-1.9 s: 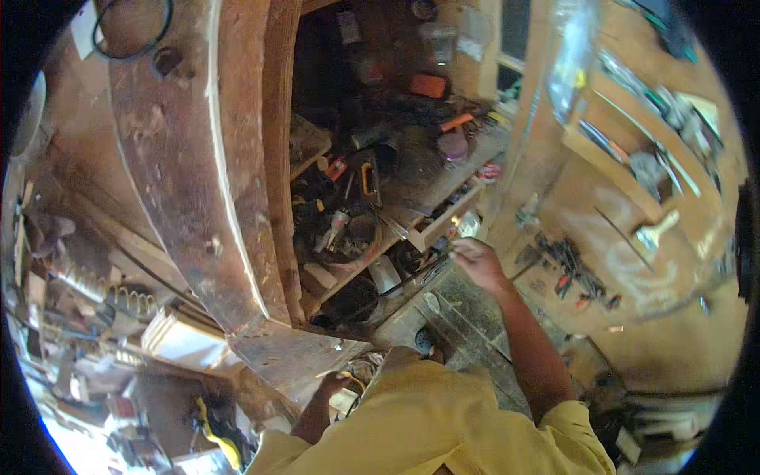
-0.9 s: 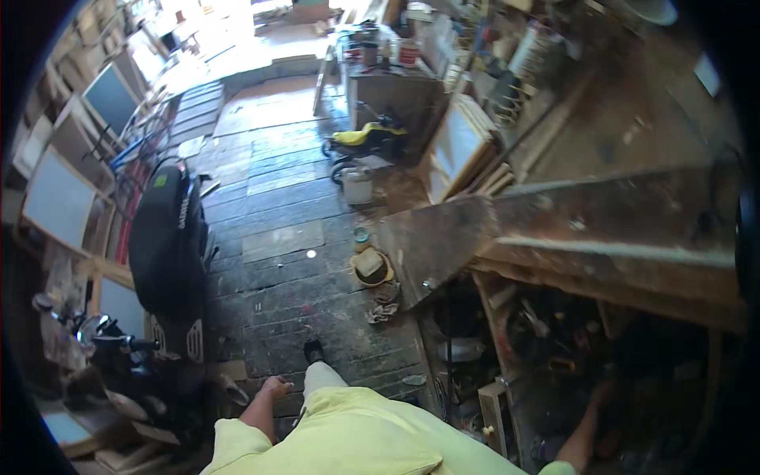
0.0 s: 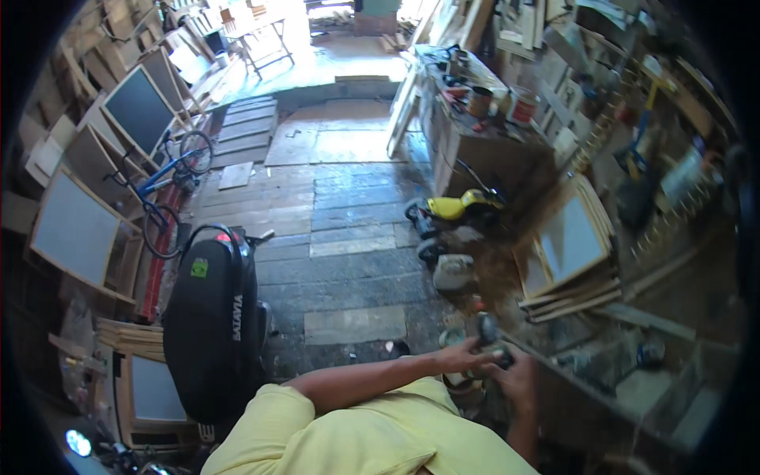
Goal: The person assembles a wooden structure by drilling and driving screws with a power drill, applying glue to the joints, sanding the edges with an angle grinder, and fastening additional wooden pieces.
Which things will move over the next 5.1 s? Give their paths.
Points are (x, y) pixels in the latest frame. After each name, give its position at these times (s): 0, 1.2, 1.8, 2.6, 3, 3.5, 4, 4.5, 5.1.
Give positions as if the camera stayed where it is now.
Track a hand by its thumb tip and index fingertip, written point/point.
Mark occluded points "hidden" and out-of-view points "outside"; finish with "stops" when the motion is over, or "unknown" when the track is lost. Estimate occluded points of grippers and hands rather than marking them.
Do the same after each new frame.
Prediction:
teal cordless driver with orange tip: (492, 337) (421, 107) (428, 90) (429, 94) (429, 94) (429, 94) (435, 77) (458, 63) (482, 91)
folded wooden chair frame: (405, 107) (405, 107) (409, 104) (409, 107) (408, 102) (409, 98) (408, 92) (412, 82) (415, 70)
left hand: (492, 351)/(483, 349) (377, 103)/(374, 112) (408, 102)/(421, 98) (411, 109)/(421, 108) (412, 109)/(421, 107) (412, 109)/(421, 108) (411, 108)/(421, 107) (407, 109)/(421, 108) (408, 91)/(413, 91)
right hand: (484, 368)/(493, 351) (413, 114)/(417, 116) (420, 92)/(421, 96) (420, 94)/(424, 99) (421, 93)/(427, 99) (420, 94)/(426, 99) (426, 78)/(429, 82) (451, 67)/(457, 68) (487, 93)/(489, 93)

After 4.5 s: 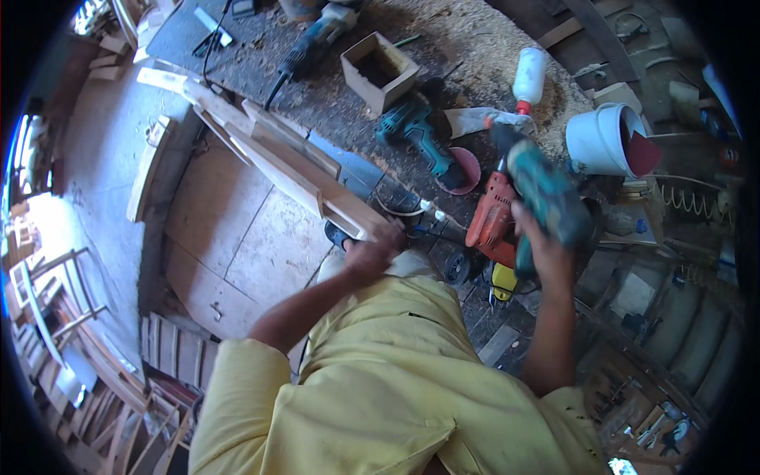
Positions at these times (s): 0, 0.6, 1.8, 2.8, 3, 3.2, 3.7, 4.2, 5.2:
teal cordless driver with orange tip: (544, 196) (489, 77) stops
teal cordless drill with long bit: (418, 133) (418, 133) (456, 155) (442, 340) (442, 328) (444, 322) (443, 299) (453, 286) (360, 360)
folded wooden chair frame: (283, 157) (278, 147) (302, 166) (302, 166) (300, 167) (295, 163) (288, 162) (288, 159) (251, 207)
left hand: (399, 270)/(405, 232) (361, 246)/(361, 227) (389, 180)/(388, 173) (403, 178)/(407, 172) (389, 223)/(393, 218) (388, 228)/(391, 224) (391, 234)/(394, 231) (381, 238)/(394, 221) (328, 284)/(341, 266)
right hand: (513, 207)/(521, 186) (501, 73)/(496, 62) (454, 194)/(483, 144) (418, 345)/(429, 335) (418, 336)/(426, 326) (420, 329)/(431, 318) (420, 304)/(428, 293) (430, 296)/(438, 288) (342, 368)/(357, 365)

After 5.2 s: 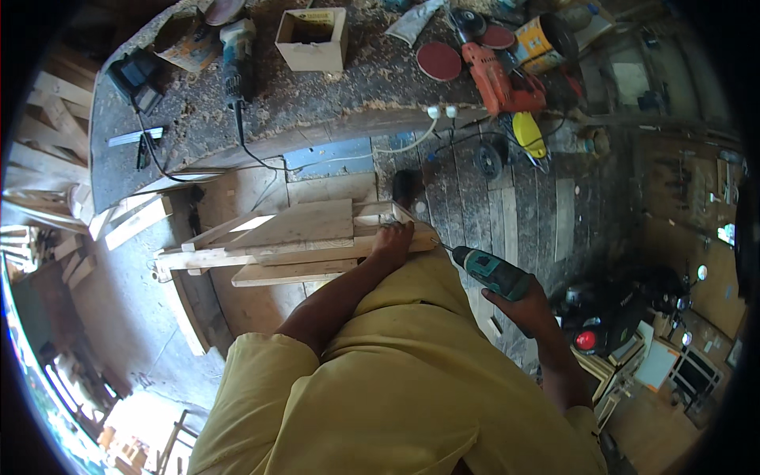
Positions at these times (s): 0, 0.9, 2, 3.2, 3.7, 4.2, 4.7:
teal cordless drill with long bit: (494, 274) (487, 301) (482, 300) (477, 303) (474, 301) (471, 304) (469, 305)
folded wooden chair frame: (297, 237) (310, 248) (313, 239) (315, 235) stops
left hand: (409, 249)/(407, 226) (402, 259)/(407, 240) (401, 261)/(407, 241) (403, 258)/(406, 241) (404, 259)/(406, 241) (404, 261)/(406, 241) (402, 269)/(405, 242)
right hand: (486, 293)/(494, 282) (479, 317)/(490, 304) (482, 316)/(487, 291) (471, 318)/(487, 303) (474, 312)/(487, 303) stops

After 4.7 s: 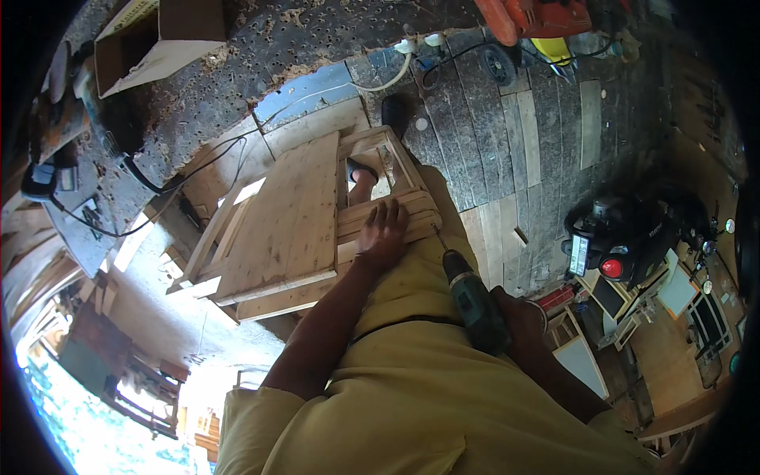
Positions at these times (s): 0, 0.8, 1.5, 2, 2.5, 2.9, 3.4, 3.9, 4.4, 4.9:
teal cordless drill with long bit: (477, 306) (475, 303) (471, 302) (474, 295) (502, 298) (502, 295) (510, 280) (508, 272) (515, 191) (314, 33)
folded wooden chair frame: (291, 224) (292, 223) (293, 220) (293, 224) (289, 233) (289, 238) (279, 236) (272, 237) (267, 225) (255, 230)
left hand: (402, 239)/(401, 207) (401, 237)/(401, 208) (400, 239)/(401, 208) (402, 235)/(401, 203) (410, 232)/(402, 200) (434, 220)/(410, 185) (400, 210)/(380, 182) (400, 215)/(382, 178) (399, 201)/(389, 168) (393, 193)/(381, 164)
right hand: (484, 319)/(495, 306) (484, 315)/(493, 303) (488, 308)/(494, 298) (486, 305)/(494, 292) (502, 323)/(515, 302) (494, 314)/(506, 292) (500, 300)/(513, 279) (486, 303)/(504, 273) (491, 232)/(509, 189) (369, 40)/(332, 1)

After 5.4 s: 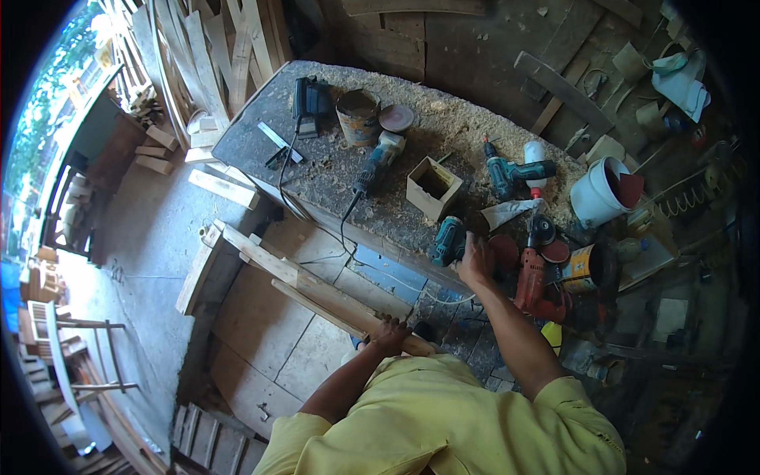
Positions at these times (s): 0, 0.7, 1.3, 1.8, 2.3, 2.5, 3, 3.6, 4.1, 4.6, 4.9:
teal cordless drill with long bit: (451, 241) (489, 272) (483, 317) (467, 326) (465, 308) (461, 269) (451, 230) (455, 236) stops
folded wooden chair frame: (316, 294) (317, 296) (319, 303) (317, 305) (318, 304) (318, 299) (316, 299) (312, 303) (318, 297) (322, 310) (320, 298)
rusty open tin can: (359, 118) (359, 118) (359, 118) (359, 118) (359, 118) (359, 118) (359, 118) (359, 118) (386, 113) (355, 125) (355, 125)
left hand: (400, 345)/(409, 333) (400, 353)/(409, 337) (397, 354)/(406, 343) (395, 357)/(404, 344) (396, 353)/(405, 342) (396, 358)/(404, 343) (397, 361)/(403, 343) (404, 361)/(408, 345) (418, 354)/(421, 343) (420, 359)/(421, 344) (410, 347)/(414, 336)
right hand: (461, 258)/(470, 233) (468, 290)/(477, 270) (464, 325)/(470, 311) (452, 337)/(462, 319) (455, 323)/(463, 305) (469, 284)/(478, 263) (466, 234)/(469, 227) (380, 125)/(381, 119) (397, 106)/(399, 109) (369, 97)/(378, 91) (423, 204)/(426, 200)

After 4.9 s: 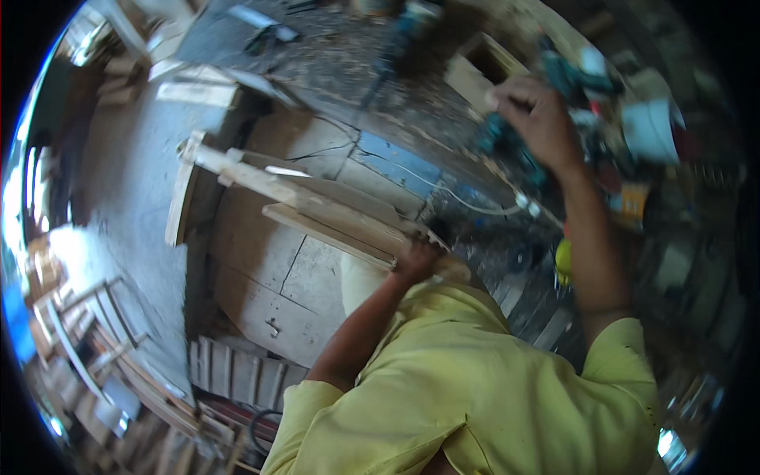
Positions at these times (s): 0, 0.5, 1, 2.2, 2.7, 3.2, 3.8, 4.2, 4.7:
folded wooden chair frame: (327, 211) (345, 222) (341, 217) (344, 214) (331, 207) (329, 209) (329, 212) (326, 218) (321, 218)
left hand: (438, 264)/(441, 250) (434, 268)/(441, 252) (430, 266)/(441, 246) (431, 263)/(440, 244) (434, 263)/(444, 244) (433, 261)/(437, 243) (426, 269)/(432, 253) (423, 274)/(430, 263) (433, 266)/(436, 258)
right hand: (491, 102)/(493, 95) (477, 277)/(478, 271) (470, 277)/(471, 268) (456, 286)/(474, 266) (453, 285)/(470, 266) (454, 287)/(471, 266) (564, 55)/(554, 61) outside outside

